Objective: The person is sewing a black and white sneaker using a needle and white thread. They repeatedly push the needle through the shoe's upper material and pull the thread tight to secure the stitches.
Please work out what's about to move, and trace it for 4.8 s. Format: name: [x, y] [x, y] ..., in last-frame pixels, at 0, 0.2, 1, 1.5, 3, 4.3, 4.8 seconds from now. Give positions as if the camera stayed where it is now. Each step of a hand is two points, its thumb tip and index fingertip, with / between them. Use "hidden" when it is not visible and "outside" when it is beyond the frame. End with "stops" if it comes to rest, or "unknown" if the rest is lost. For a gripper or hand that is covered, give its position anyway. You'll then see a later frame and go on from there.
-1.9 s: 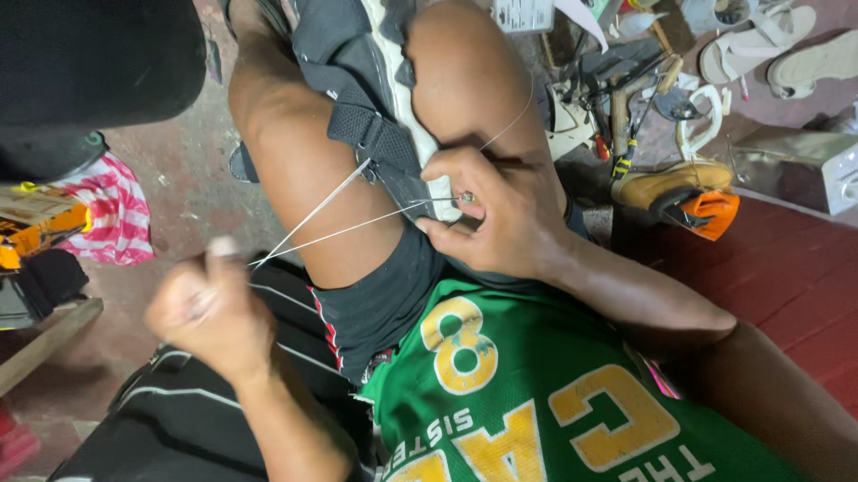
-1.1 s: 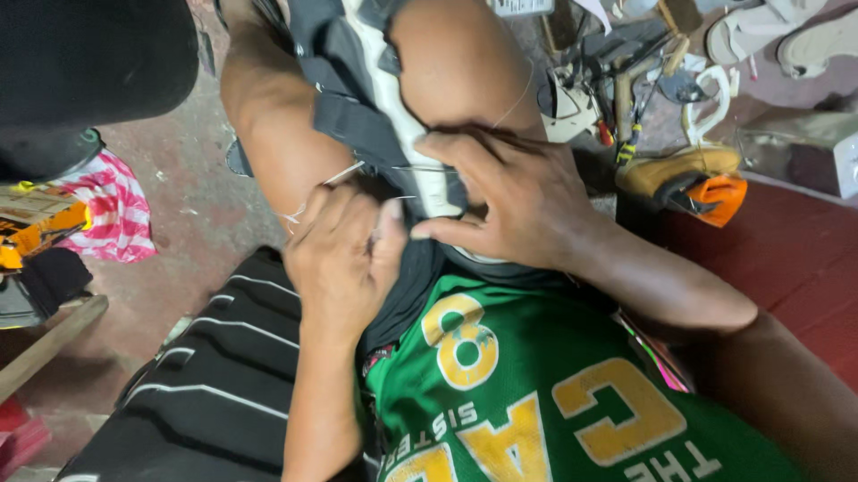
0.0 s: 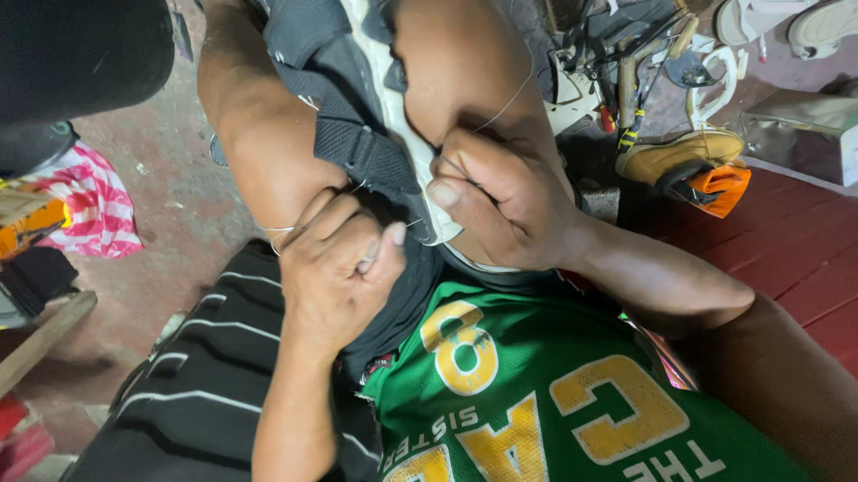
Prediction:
sewing awl needle with yellowish handle: [449, 163] [459, 156] [474, 195] [480, 191] [476, 156] [457, 184] [456, 186]
white thread: [351, 194] [354, 192] [385, 207] [380, 213] [365, 237] [345, 209] [355, 206]
left hand: [403, 223]/[364, 253] [405, 226]/[369, 241] [434, 228]/[382, 200] [436, 227]/[390, 199] [348, 227]/[311, 236] [382, 205]/[386, 192] [398, 203]/[381, 189]
right hand: [439, 184]/[464, 193] [448, 176]/[469, 190] [502, 196]/[466, 177] [481, 194]/[469, 184] [451, 156]/[486, 146] [451, 194]/[470, 184] [445, 197]/[469, 174]

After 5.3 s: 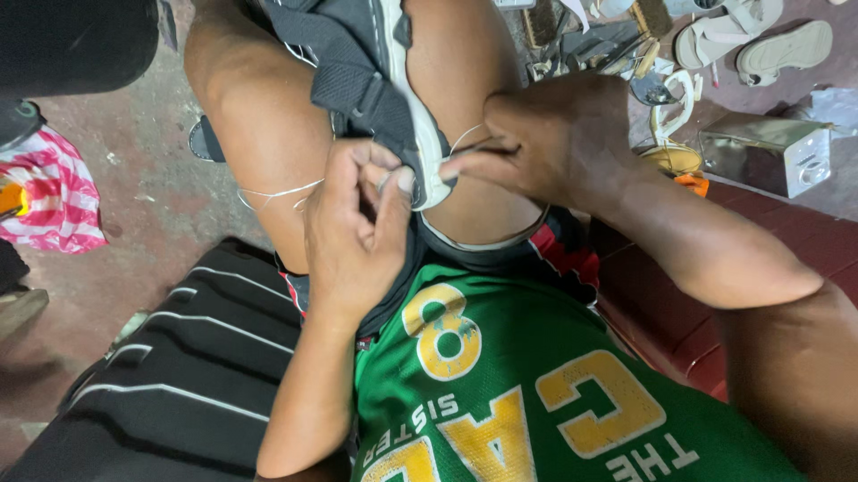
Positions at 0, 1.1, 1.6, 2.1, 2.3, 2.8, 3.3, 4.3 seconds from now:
black and white sneaker: [378, 83] [394, 72] [389, 63] [388, 65] [390, 63] [378, 82] [378, 86] [373, 79]
sewing awl needle with yellowish handle: [469, 149] [502, 164] [492, 171] [503, 170] [507, 170] [465, 185] [462, 179] [466, 164]
white thread: [322, 185] [342, 157] [342, 157] [325, 164] [320, 167] [339, 177] [287, 210] [356, 189]
left hand: [409, 175]/[386, 164] [424, 193]/[424, 157] [463, 201]/[462, 93] [472, 200]/[434, 72] [471, 192]/[432, 71] [402, 206]/[375, 189] [250, 207]/[234, 249] [344, 182]/[351, 191]
right hand: [457, 176]/[522, 150] [474, 187]/[482, 151] [470, 196]/[476, 176] unknown

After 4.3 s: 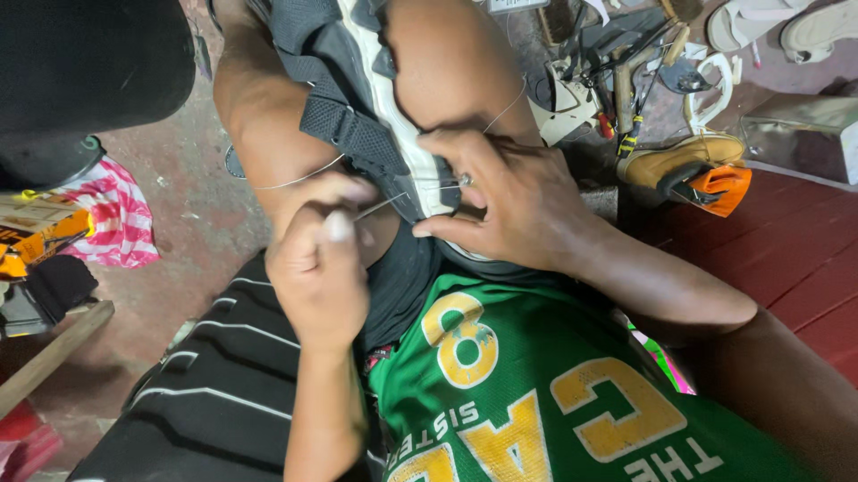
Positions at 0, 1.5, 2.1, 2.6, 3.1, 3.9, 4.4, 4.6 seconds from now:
black and white sneaker: [365, 104] [369, 102] [371, 107] [377, 108] [378, 120] [376, 118] stops
sewing awl needle with yellowish handle: [463, 182] [503, 189] [469, 186] [494, 168] [486, 177] [476, 154] [475, 130] [461, 138]
white thread: [351, 214] [328, 176] [329, 177] [331, 173] [320, 178] [316, 182] [319, 193] [352, 229]
left hand: [339, 209]/[348, 216] [443, 219]/[383, 206] [428, 225]/[382, 143] [431, 232]/[378, 206] [415, 230]/[379, 187] [394, 220]/[356, 212] [357, 242]/[292, 202] [353, 236]/[323, 226]
right hand: [422, 232]/[429, 143] [519, 162]/[490, 154] [495, 192]/[465, 175] [464, 183]/[481, 171] [448, 193]/[483, 180] [434, 168]/[473, 150] [454, 138]/[488, 129] [443, 150]/[470, 142]

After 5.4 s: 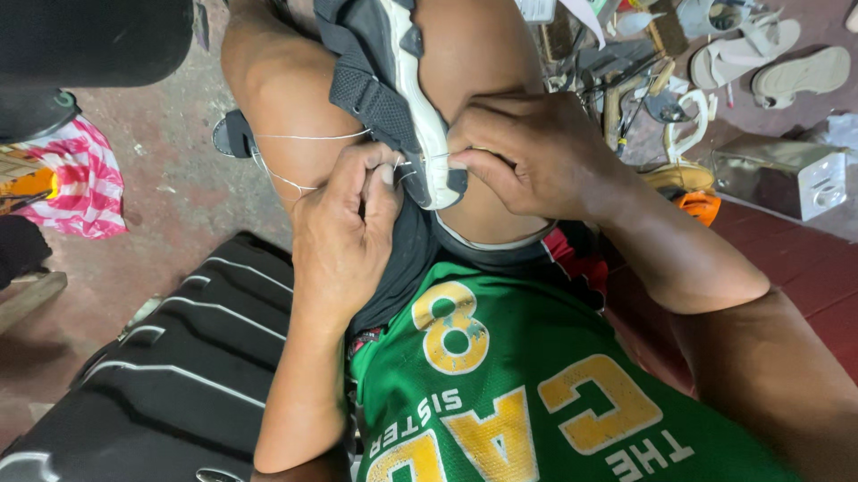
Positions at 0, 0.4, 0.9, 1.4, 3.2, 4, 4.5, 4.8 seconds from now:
black and white sneaker: [393, 91] [400, 92] [406, 96] [400, 87] [415, 61] [406, 91] [415, 90] [410, 98]
sewing awl needle with yellowish handle: [463, 153] [457, 153] [467, 154] [548, 120] hidden [487, 177] [493, 165] [541, 182]
white thread: [342, 138] [338, 140] [340, 145] [354, 137] [316, 176] [351, 174] [298, 166] [351, 157]
left hand: [385, 168]/[386, 158] [396, 172]/[382, 162] [407, 174]/[391, 159] [455, 184]/[393, 160] [490, 191]/[451, 66] [422, 197]/[391, 212] [270, 193]/[239, 189] [445, 186]/[412, 173]
right hand: [453, 162]/[465, 150] [449, 161]/[471, 141] [453, 172]/[498, 145] [504, 144]/[562, 125] [647, 52]/[652, 39] [434, 217]/[446, 144] [436, 196]/[456, 127] [501, 237]/[503, 118]

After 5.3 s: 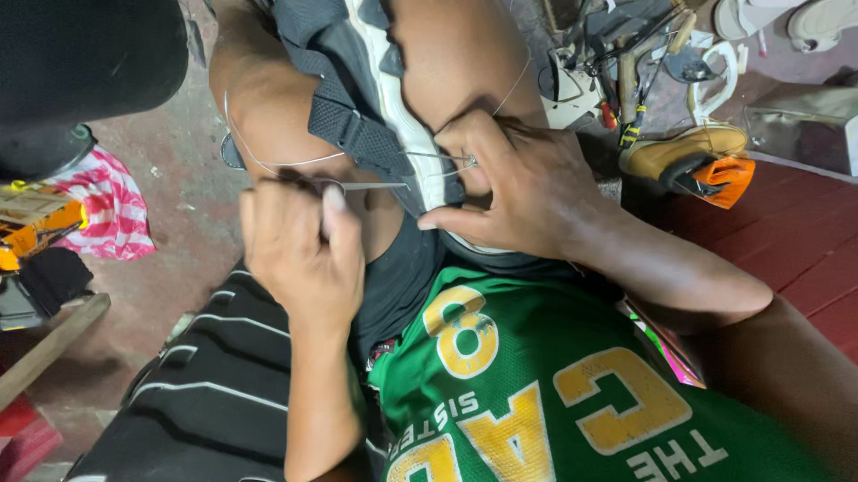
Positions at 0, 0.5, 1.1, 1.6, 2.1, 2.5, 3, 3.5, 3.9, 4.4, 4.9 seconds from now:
black and white sneaker: [375, 107] [371, 105] [386, 111] [372, 103] [376, 99] [380, 97] [380, 119] [377, 126] [377, 129] [379, 120] [382, 123]
sewing awl needle with yellowish handle: [469, 161] [506, 153] [466, 142] [491, 176] [473, 176] [461, 166] [475, 166] [469, 176] [459, 183] [455, 154] [461, 145]
white thread: [328, 177] [314, 159] [322, 169] [315, 157] [312, 153] [304, 147] [294, 156] [290, 157] [290, 157] [321, 208] [275, 197]
left hand: [338, 193]/[334, 209] [408, 187]/[376, 191] [395, 209]/[370, 218] [438, 210]/[367, 197] [440, 205]/[375, 177] [427, 205]/[377, 175] [407, 219]/[358, 183] [408, 226]/[360, 187] [409, 227]/[362, 193] [314, 208]/[303, 218] [393, 216]/[368, 207]
right hand: [424, 225]/[449, 136] [513, 143]/[500, 163] [444, 154]/[470, 173] [508, 167]/[478, 153] [494, 173]/[460, 158] [472, 176]/[453, 162] [444, 180]/[482, 169] [435, 188]/[469, 173] [422, 193]/[449, 176] [434, 167]/[479, 144] [446, 156]/[468, 145]

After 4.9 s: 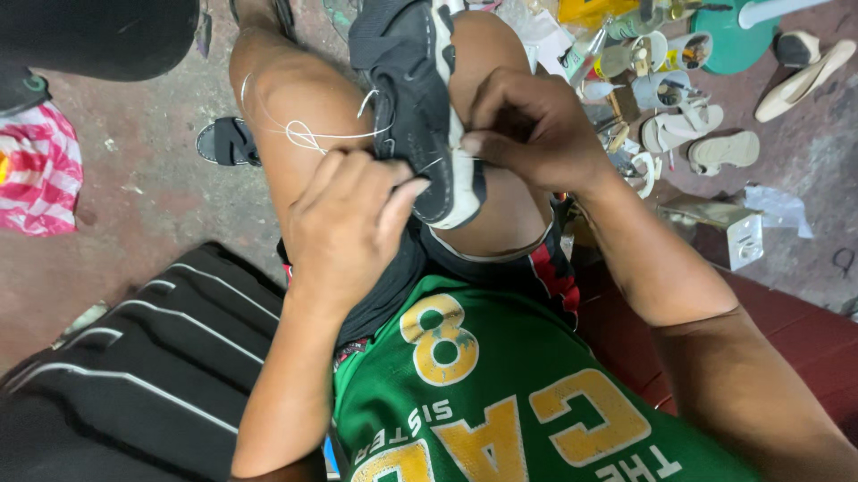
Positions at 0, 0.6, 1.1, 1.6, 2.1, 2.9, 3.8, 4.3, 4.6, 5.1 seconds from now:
black and white sneaker: [418, 104] [435, 105] [453, 105] [458, 106] [438, 108] [428, 112] [420, 119] [420, 125] [421, 124] [422, 115]
sewing awl needle with yellowish handle: [483, 138] [495, 141] [514, 146] [517, 143] [511, 145] [492, 150] [472, 160] [478, 157] [497, 146] [498, 145]
white thread: [315, 139] [320, 132] [344, 158] [337, 150] [369, 170] [348, 151] [335, 156] [340, 164] [337, 164] [326, 163]
left hand: [418, 183]/[402, 167] [422, 190]/[398, 144] [355, 193]/[343, 195] [454, 176]/[440, 158] [340, 213]/[345, 215] [441, 183]/[410, 164] [415, 176]/[400, 172] [417, 178]/[409, 178] [418, 171]/[408, 173] [468, 192]/[413, 148]
right hand: [467, 146]/[489, 139] [488, 139]/[507, 138] [508, 146]/[525, 144] [515, 147]/[526, 140] [493, 161]/[498, 146] [473, 156]/[497, 150] [465, 173]/[486, 162] [448, 187]/[479, 145] [462, 182]/[524, 151] [461, 172]/[526, 147]

